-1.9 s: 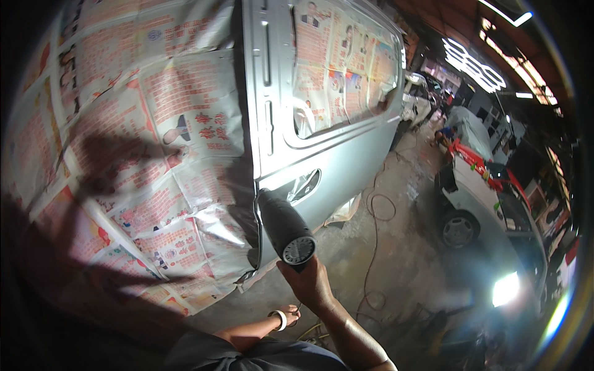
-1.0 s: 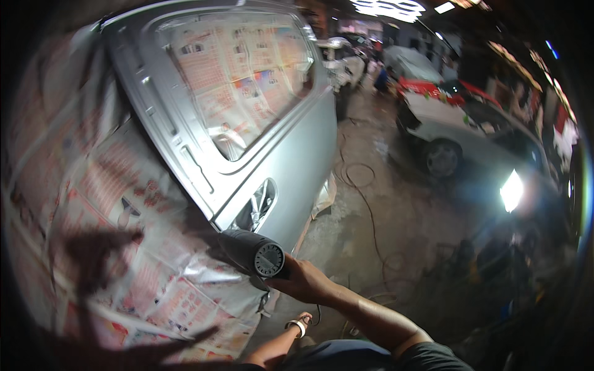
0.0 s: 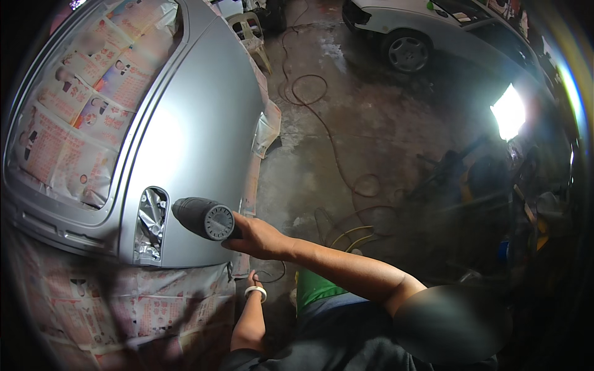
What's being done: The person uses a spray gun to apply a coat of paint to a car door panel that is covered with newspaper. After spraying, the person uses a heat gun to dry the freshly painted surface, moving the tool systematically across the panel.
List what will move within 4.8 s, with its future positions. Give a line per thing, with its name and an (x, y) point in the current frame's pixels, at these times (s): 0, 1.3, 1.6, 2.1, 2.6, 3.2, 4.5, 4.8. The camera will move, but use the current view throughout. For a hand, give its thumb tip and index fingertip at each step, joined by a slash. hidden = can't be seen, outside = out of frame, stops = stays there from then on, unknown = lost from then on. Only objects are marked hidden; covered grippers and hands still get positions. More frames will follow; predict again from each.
black heat gun: (204, 219) (261, 36) (256, 10) outside outside outside outside outside
left hand: (256, 274)/(255, 270) (286, 192)/(290, 197) (300, 180)/(301, 185) (308, 169)/(306, 176) (315, 142)/(314, 148) (308, 147)/(310, 148) (274, 129)/(276, 135) (261, 103)/(264, 113)
right hand: (227, 245)/(227, 223) (270, 46)/(270, 50) (259, 24)/(260, 25) outside outside outside outside outside

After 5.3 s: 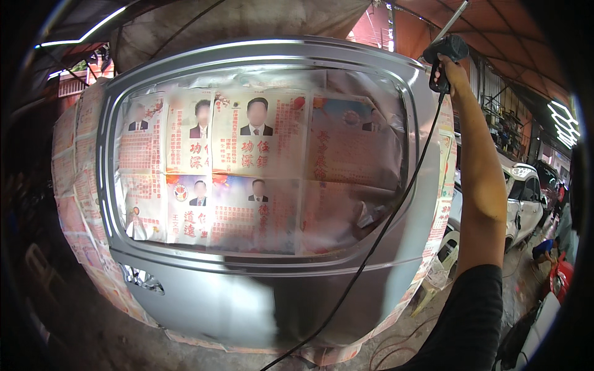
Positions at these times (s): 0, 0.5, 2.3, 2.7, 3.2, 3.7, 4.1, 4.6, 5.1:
black heat gun: (445, 52) (352, 12) (177, 18) (359, 13) (461, 68) (486, 139) (492, 185) (469, 256) (430, 307)
right hand: (438, 54)/(438, 61) (355, 13)/(357, 23) (172, 22)/(182, 29) (354, 17)/(358, 27) (459, 69)/(460, 79) (489, 150)/(487, 157) (494, 204)/(493, 206) (469, 280)/(468, 273) (437, 326)/(437, 317)

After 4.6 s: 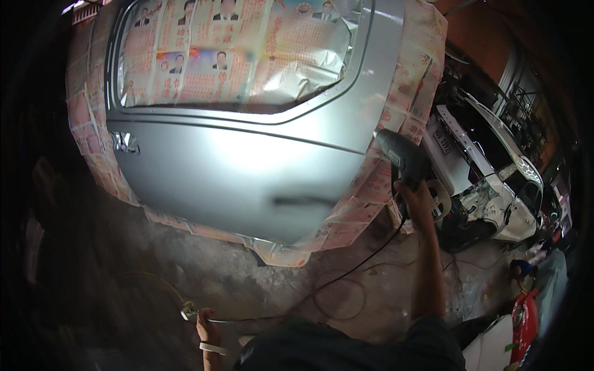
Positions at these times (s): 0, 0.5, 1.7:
black heat gun: (404, 156) (367, 218) (286, 272)
yellow extension cord with socket: (188, 313) (214, 318) (206, 322)
left hand: (207, 316)/(209, 314) (240, 327)/(240, 326) (227, 359)/(230, 358)
right hand: (399, 184)/(402, 179) (369, 245)/(373, 236) (294, 281)/(293, 272)

